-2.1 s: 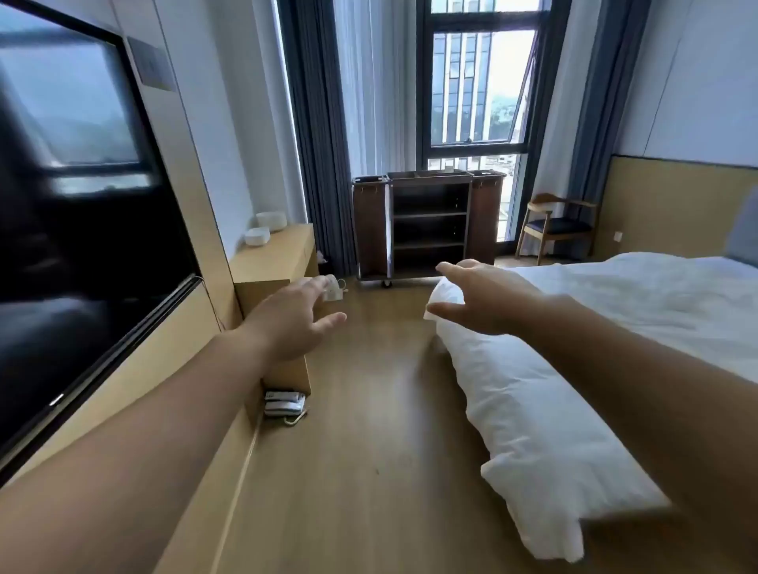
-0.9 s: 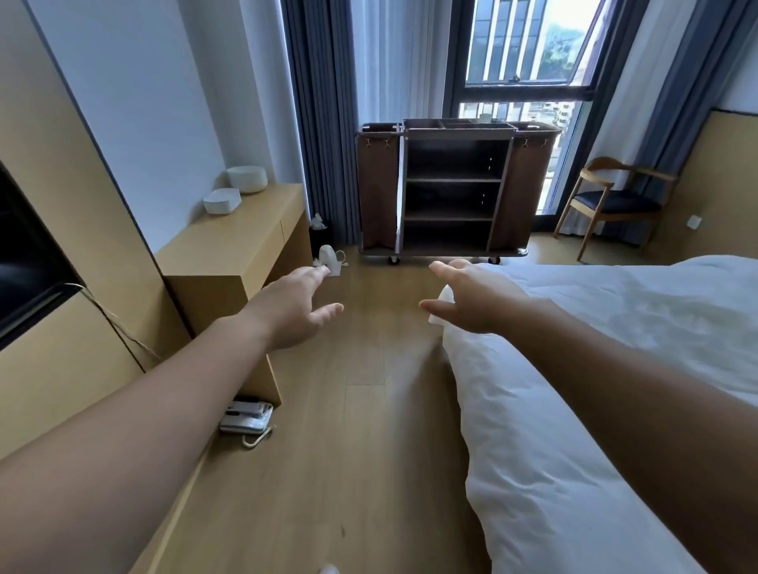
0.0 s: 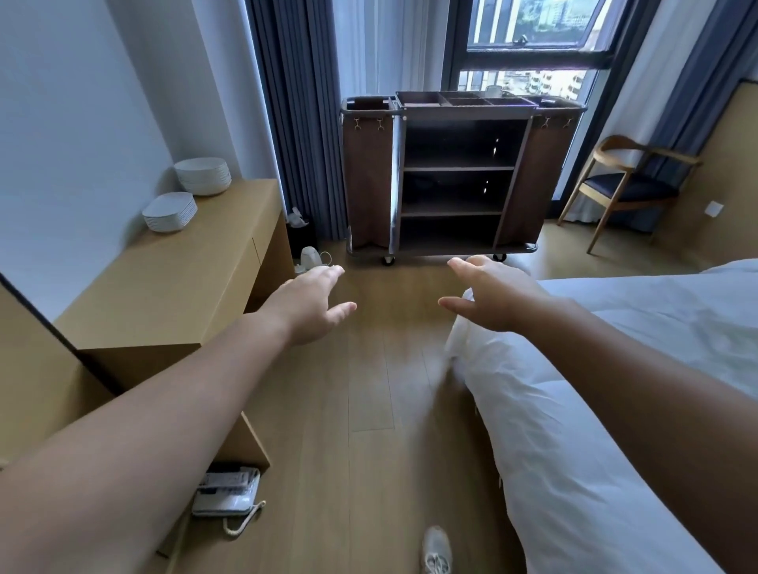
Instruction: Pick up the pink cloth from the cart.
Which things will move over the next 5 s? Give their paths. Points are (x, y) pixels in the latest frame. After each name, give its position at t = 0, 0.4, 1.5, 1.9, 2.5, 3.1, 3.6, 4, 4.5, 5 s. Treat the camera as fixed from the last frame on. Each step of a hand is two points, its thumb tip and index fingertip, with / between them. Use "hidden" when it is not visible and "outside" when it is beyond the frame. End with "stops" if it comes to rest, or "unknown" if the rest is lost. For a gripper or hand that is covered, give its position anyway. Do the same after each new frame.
pink cloth: hidden hidden (419, 107) (419, 107) (419, 107) (419, 107) (419, 107) (419, 107) (420, 114) (408, 86)
left hand: (355, 302)/(342, 264) (385, 227)/(373, 202) (356, 149)/(350, 137) (362, 138)/(357, 126) (391, 114)/(387, 104) (395, 97)/(392, 89) (400, 90)/(399, 81) (407, 91)/(403, 84) (406, 95)/(402, 88) (405, 87)/(402, 82)
right hand: (439, 294)/(449, 253) (440, 226)/(447, 201) (387, 148)/(394, 135) (390, 139)/(397, 130) (415, 115)/(420, 105) (413, 99)/(417, 91) (415, 96)/(419, 87) (417, 111)/(415, 102) (420, 113)/(417, 114) (408, 85)/(409, 83)

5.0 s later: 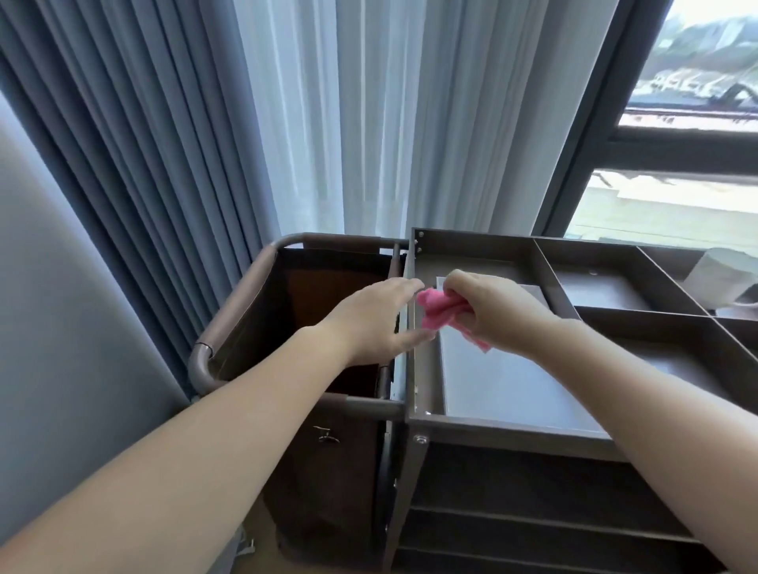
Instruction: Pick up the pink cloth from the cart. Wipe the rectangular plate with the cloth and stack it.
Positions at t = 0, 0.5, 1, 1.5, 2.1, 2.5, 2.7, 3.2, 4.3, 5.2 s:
pink cloth: (448, 312) (285, 322) outside hidden hidden hidden hidden hidden hidden hidden
left hand: (433, 330)/(425, 285) (239, 309)/(238, 302) outside unknown
right hand: (447, 309)/(455, 304) (277, 336)/(271, 302) outside unknown

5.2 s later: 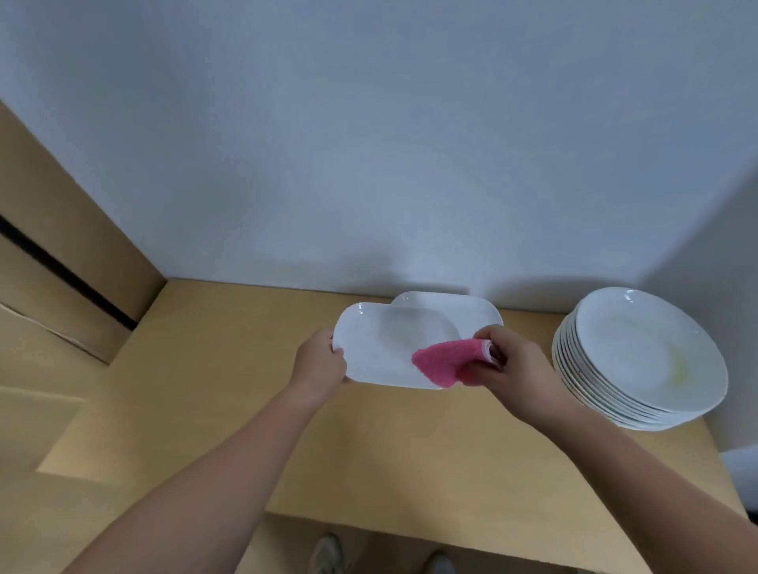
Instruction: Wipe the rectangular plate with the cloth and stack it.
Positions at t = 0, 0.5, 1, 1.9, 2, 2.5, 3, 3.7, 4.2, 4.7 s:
pink cloth: (450, 361) (343, 400) (317, 410) (294, 400) (295, 401) (358, 392) (380, 394) (368, 377) (303, 370) (279, 380)
white rectangular plate: (397, 344) (321, 406) (323, 415) (323, 410) (323, 410) (319, 414) (327, 416) (320, 397) (276, 385) (290, 397)
left hand: (331, 352)/(347, 343) (264, 418)/(271, 405) (258, 431)/(272, 436) (272, 425)/(291, 402) (270, 425)/(288, 407) (261, 428)/(287, 412) (268, 420)/(276, 408) (284, 428)/(288, 426) (245, 394)/(258, 388) (260, 412)/(268, 388)
right hand: (463, 374)/(469, 356) (364, 410)/(358, 394) (313, 447)/(315, 422) (278, 436)/(282, 397) (289, 439)/(285, 397) (355, 419)/(356, 384) (390, 422)/(380, 395) (387, 417)/(371, 383) (319, 409)/(302, 376) (264, 419)/(261, 376)

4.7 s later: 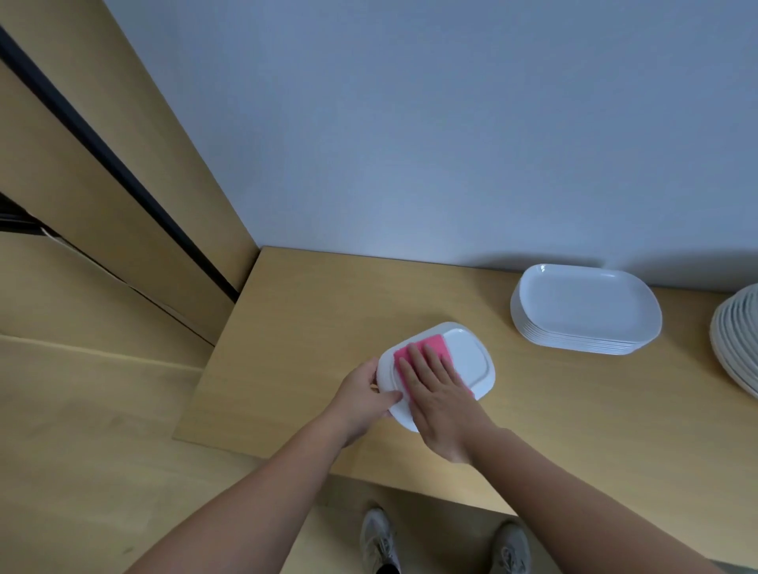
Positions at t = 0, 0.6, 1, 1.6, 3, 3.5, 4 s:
pink cloth: (422, 359) (434, 335) (461, 342) (432, 390) (457, 325) (369, 315) (351, 315)
white rectangular plate: (436, 376) (435, 376) (431, 375) (435, 380) (349, 309) (278, 293) (271, 297)
left hand: (400, 391)/(402, 365) (400, 400)/(400, 366) (398, 405)/(402, 372) (406, 410)/(404, 377) (326, 348)/(324, 313) (255, 329)/(266, 306) (252, 343)/(281, 320)
right hand: (410, 398)/(403, 354) (426, 352)/(411, 329) (457, 352)/(459, 319) (432, 418)/(419, 377) (478, 345)/(450, 316) (385, 336)/(366, 307) (365, 337)/(351, 310)

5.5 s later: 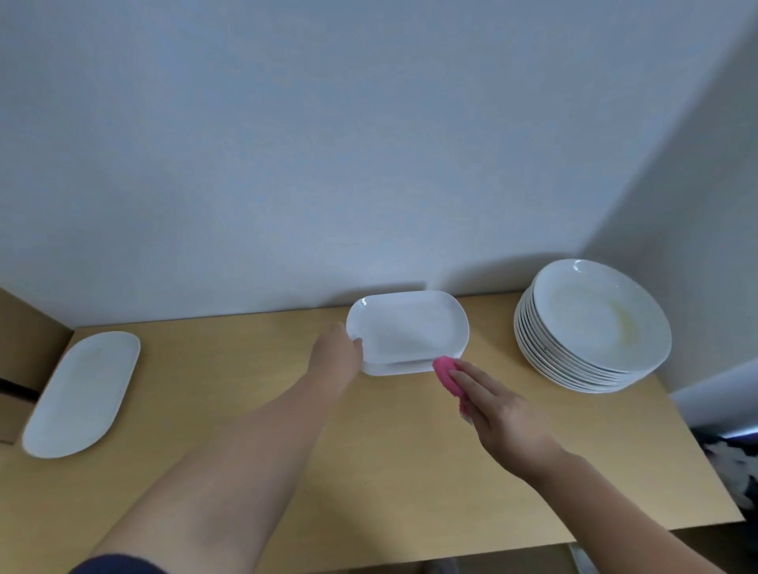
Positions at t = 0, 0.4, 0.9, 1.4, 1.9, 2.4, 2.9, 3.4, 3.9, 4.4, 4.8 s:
pink cloth: (449, 376) (449, 375) (420, 370) (299, 406) (268, 423) (251, 427) (247, 455) (331, 411) (286, 413) (351, 410) (366, 411)
white rectangular plate: (407, 327) (407, 326) (377, 331) (280, 421) (284, 436) (288, 431) stops
left hand: (355, 338)/(344, 339) (349, 337)/(343, 337) (311, 336)/(313, 337) (216, 446)/(216, 447) (216, 475)/(224, 476) (210, 484)/(238, 456) (218, 450)/(232, 450) (225, 454)/(235, 432) (232, 449)/(244, 427) (224, 464)/(242, 431) (223, 477)/(244, 448)
right hand: (466, 401)/(445, 362) (465, 399)/(445, 361) (441, 394)/(417, 357) (324, 428)/(292, 398) (289, 443)/(263, 419) (243, 463)/(232, 421) (255, 478)/(226, 462) (339, 436)/(313, 411) (288, 455)/(258, 418) (372, 443)/(338, 413) (401, 466)/(361, 430)

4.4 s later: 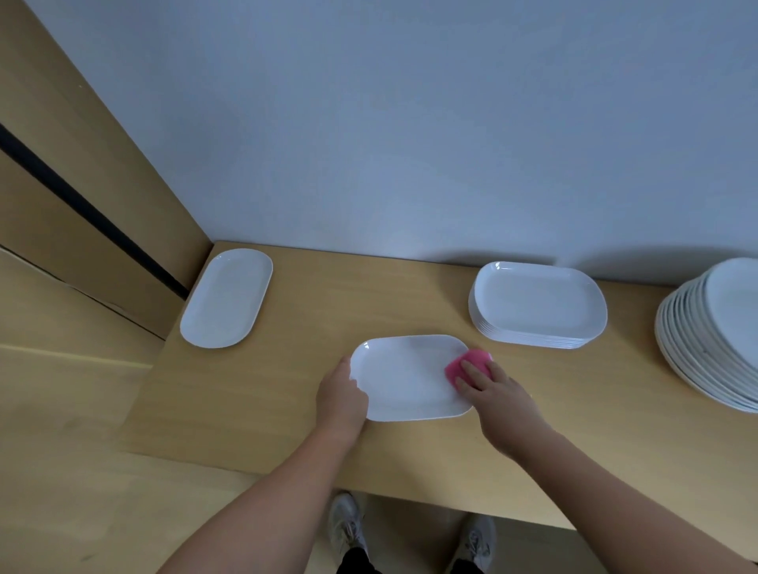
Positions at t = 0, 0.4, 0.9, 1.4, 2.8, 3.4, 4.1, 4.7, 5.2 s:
pink cloth: (468, 367) (491, 371) (477, 357) (441, 332) (417, 319) (398, 383) (419, 323) (408, 365) (412, 296)
white rectangular plate: (413, 378) (410, 373) (409, 362) (391, 356) (391, 369) (392, 365) (385, 360) (386, 350) (334, 313)
left hand: (347, 387)/(362, 363) (345, 399)/(362, 378) (342, 429)/(364, 413) (348, 370)/(357, 340) (354, 399)/(355, 362) (362, 403)/(352, 366) (359, 398)/(343, 360) (358, 389)/(349, 360) (309, 350)/(311, 323)
right hand: (487, 403)/(452, 367) (523, 431)/(483, 388) (510, 414)/(472, 369) (476, 383)/(433, 341) (423, 338)/(402, 309) (406, 424)/(378, 380) (422, 359)/(399, 319) (433, 384)/(398, 363) (433, 328)/(407, 295)

